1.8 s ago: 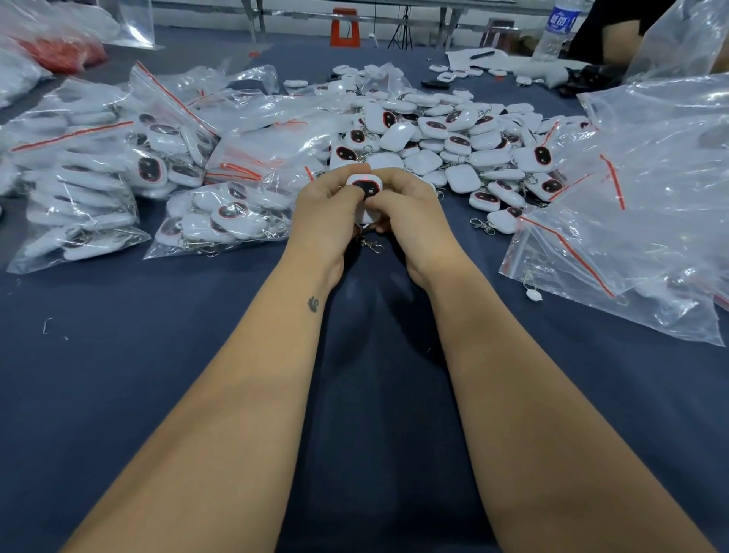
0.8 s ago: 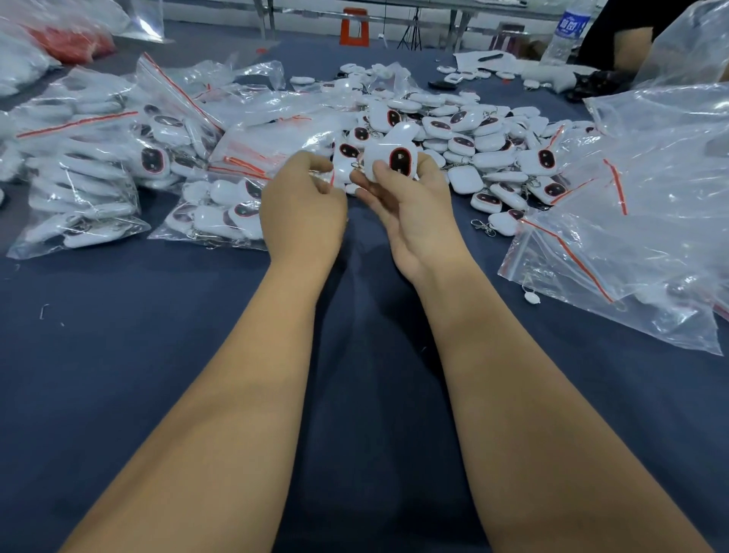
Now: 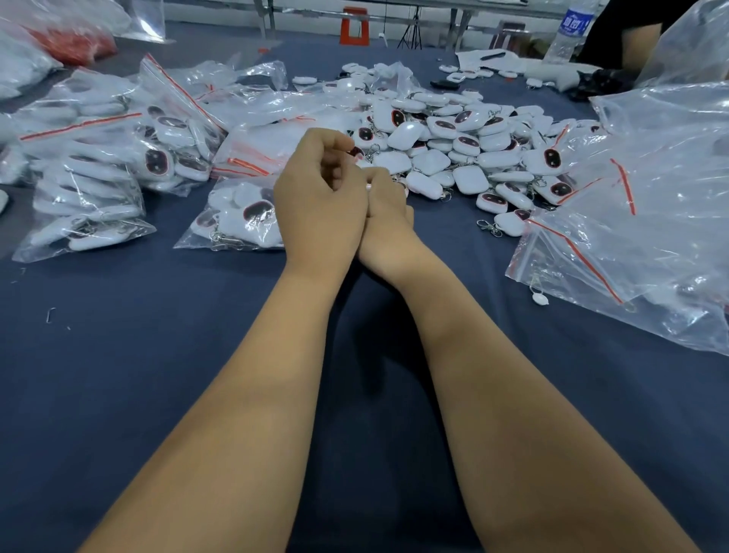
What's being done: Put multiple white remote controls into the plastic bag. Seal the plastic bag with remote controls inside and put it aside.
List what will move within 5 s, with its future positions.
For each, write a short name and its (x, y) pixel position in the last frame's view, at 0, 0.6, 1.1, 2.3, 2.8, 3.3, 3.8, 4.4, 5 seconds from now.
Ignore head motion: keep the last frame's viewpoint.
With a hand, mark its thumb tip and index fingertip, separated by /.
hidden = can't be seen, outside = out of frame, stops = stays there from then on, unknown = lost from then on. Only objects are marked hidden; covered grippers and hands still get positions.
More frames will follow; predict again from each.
white keychain remote control: (424, 185) (418, 193) (412, 190) (375, 184) (376, 186) (374, 186) (402, 156) (370, 176) (357, 218)
clear zip bag filled with remotes: (239, 217) (233, 214) (233, 216) (233, 216) (233, 216) (233, 216) (231, 218) (227, 217) (328, 213)
left hand: (342, 164)/(355, 146) (345, 186)/(366, 169) (334, 152)/(348, 154) (369, 179)/(390, 163) (376, 183)/(396, 167) (370, 183)/(390, 170) (309, 168)/(338, 140) (330, 175)/(340, 154) (286, 167)/(290, 156)
right hand: (340, 207)/(338, 204) (406, 207)/(427, 202) (412, 190)/(419, 197) (375, 183)/(365, 183) (377, 186)/(368, 184) (375, 189)/(370, 187) (392, 157)/(393, 149) (365, 182)/(361, 175) (366, 202)/(351, 187)

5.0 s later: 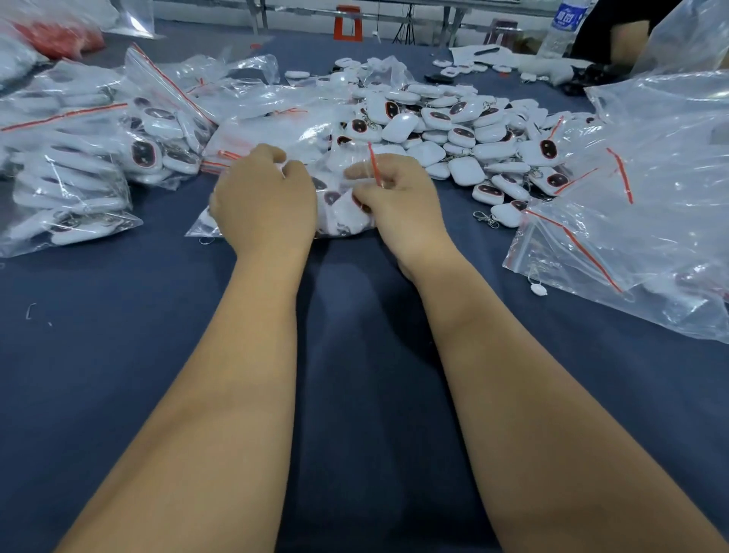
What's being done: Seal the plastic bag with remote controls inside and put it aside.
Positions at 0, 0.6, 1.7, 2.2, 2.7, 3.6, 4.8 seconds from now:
clear zip bag filled with remotes: (322, 205) (390, 246) (369, 241) stops
left hand: (278, 157)/(282, 147) (354, 153)/(369, 195) (323, 149)/(346, 164) (319, 158)/(325, 166) (317, 158)/(327, 165) (308, 160)/(319, 170) (371, 174)/(362, 170)
right hand: (361, 192)/(345, 178) (425, 147)/(422, 155) (403, 160)/(395, 181) (411, 162)/(402, 180) (409, 185)/(405, 182) (402, 181)/(403, 182) (389, 173)/(387, 169)

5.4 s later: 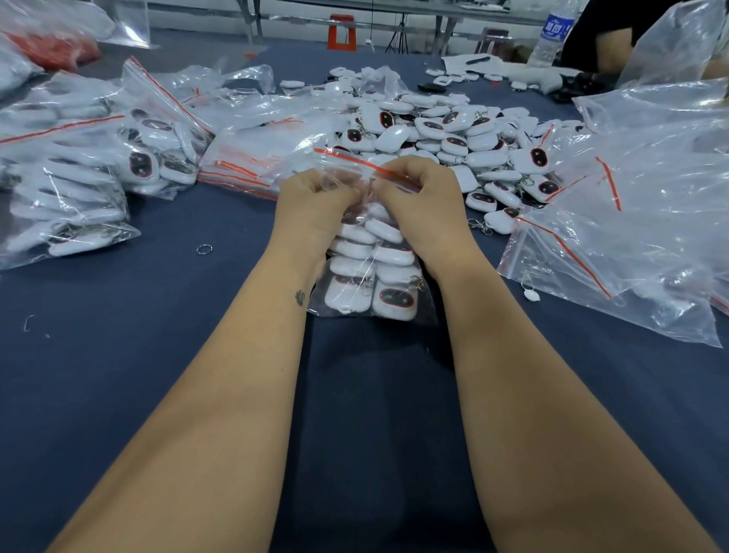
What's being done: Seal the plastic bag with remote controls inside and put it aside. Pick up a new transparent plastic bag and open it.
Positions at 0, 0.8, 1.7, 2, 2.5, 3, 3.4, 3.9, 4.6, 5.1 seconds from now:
clear zip bag filled with remotes: (369, 246) (370, 245) (370, 254) (370, 253) (370, 259) (371, 245) (341, 220) (197, 199) (61, 167) (61, 167)
left hand: (359, 197)/(361, 183) (353, 179)/(356, 182) (365, 186)/(368, 181) (366, 191)/(360, 174) (375, 200)/(377, 174) (353, 167)/(366, 180) (265, 146)/(303, 147) (104, 119)/(132, 115) (280, 190)/(280, 158) (314, 165)/(319, 161)
right hand: (374, 183)/(374, 177) (374, 182)/(373, 183) (367, 172)/(368, 168) (365, 170)/(367, 168) (359, 170)/(360, 171) (382, 170)/(381, 179) (352, 182)/(365, 175) (201, 186)/(239, 137) (353, 198)/(343, 183) (356, 187)/(344, 181)

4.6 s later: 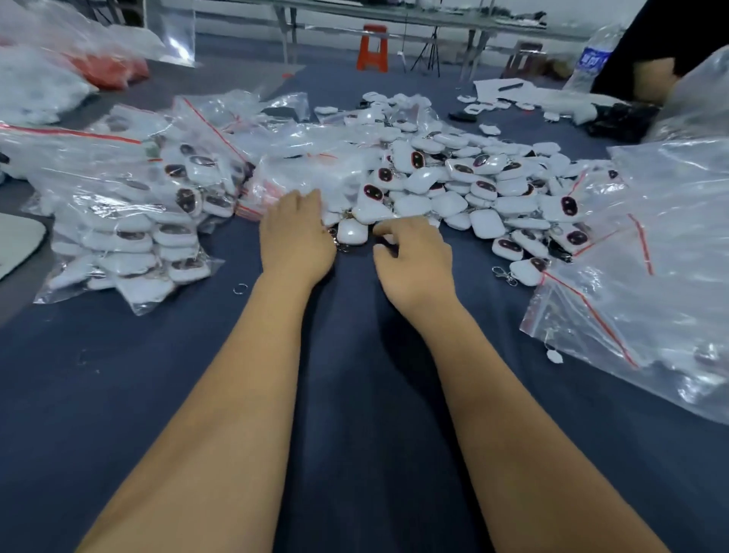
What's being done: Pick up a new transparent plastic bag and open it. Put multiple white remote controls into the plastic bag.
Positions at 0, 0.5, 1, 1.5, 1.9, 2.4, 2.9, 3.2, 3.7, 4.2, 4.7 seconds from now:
clear zip bag with red seal: (313, 182) (316, 187) (330, 185) (373, 215) (358, 208) (350, 204) (259, 159) (319, 194) (321, 193) (320, 196) (317, 199)
left hand: (312, 227)/(313, 195) (347, 213)/(352, 209) (304, 196)/(322, 188) (357, 222)/(367, 209) (394, 253)/(400, 239) (326, 213)/(326, 203) (232, 202)/(226, 151) (331, 239)/(331, 197) (344, 248)/(347, 216) (357, 238)/(373, 220) (364, 227)/(379, 233)
right hand: (382, 242)/(372, 226) (386, 234)/(374, 226) (383, 224)/(392, 210) (392, 248)/(406, 214) (394, 242)/(422, 212) (400, 239)/(405, 231) (427, 218)/(421, 211) (383, 260)/(386, 222) (398, 233)/(394, 247) (397, 215)/(383, 224) (378, 251)/(379, 231)

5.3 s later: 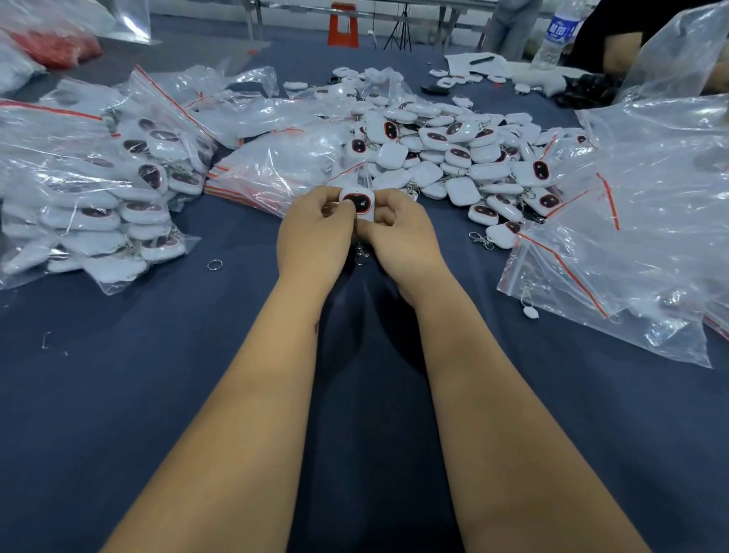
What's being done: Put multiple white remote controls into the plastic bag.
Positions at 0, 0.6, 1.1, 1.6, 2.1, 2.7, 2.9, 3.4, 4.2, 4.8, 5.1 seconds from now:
clear zip bag with red seal: (289, 169) (292, 170) (293, 171) (292, 173) (293, 172) (274, 186) (271, 185) (267, 202) (246, 221) (262, 215) (256, 210)
white keychain remote control: (358, 206) (364, 209) (365, 209) (365, 212) (363, 212) (339, 194) (343, 191) (359, 214) hidden hidden hidden
white keychain remote control: (483, 214) (483, 214) (483, 214) (483, 214) (483, 214) (483, 214) (483, 214) (483, 214) (483, 214) (478, 210) (458, 214)
left hand: (351, 197)/(357, 192) (363, 201)/(366, 214) (358, 201)/(367, 212) (360, 204)/(369, 220) (359, 203)/(358, 217) (334, 176)/(333, 194) (332, 186)/(336, 205) (340, 202)/(341, 192) (329, 176)/(336, 182) (357, 228)/(366, 214) (310, 243)/(337, 210)
right hand: (353, 224)/(353, 204) (359, 229)/(355, 207) (368, 213)/(359, 202) (368, 215)/(357, 205) (367, 212)/(356, 202) (353, 241)/(357, 183) (366, 218)/(364, 194) (379, 201)/(394, 188) (343, 217)/(327, 205) (440, 230)/(458, 220) (430, 218)/(427, 208)

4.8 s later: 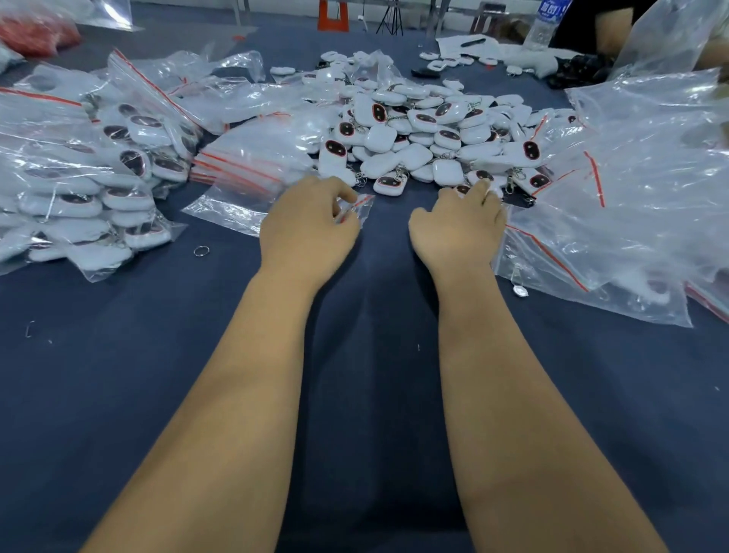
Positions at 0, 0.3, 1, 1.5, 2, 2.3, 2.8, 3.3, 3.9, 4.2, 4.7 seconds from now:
clear zip bag with red seal: (248, 200) (242, 194) (248, 188) (249, 192) (250, 185) (252, 186) (249, 191) (253, 187) stops
white keychain remote control: (467, 190) (447, 194) (398, 204) (377, 192) (372, 187) (363, 178) (355, 191) (359, 194) (361, 195) (356, 191) (353, 190)
left hand: (345, 211)/(354, 197) (298, 228)/(325, 194) (326, 220)/(346, 214) (324, 206)/(341, 194) (321, 198)/(338, 177) (328, 198)/(342, 189) (323, 190)/(334, 171) (343, 188)/(357, 176) (350, 191)/(354, 195) (350, 188)/(353, 199) (346, 186)/(349, 201)
right hand: (429, 213)/(448, 202) (419, 200)/(416, 190) (409, 196)/(412, 201) (371, 197)/(379, 187) (359, 201)/(362, 182) (358, 200)/(355, 174) (353, 201)/(350, 189) (362, 191)/(348, 185) (371, 196)/(351, 188) (365, 194)/(348, 184) (360, 198)/(342, 183)

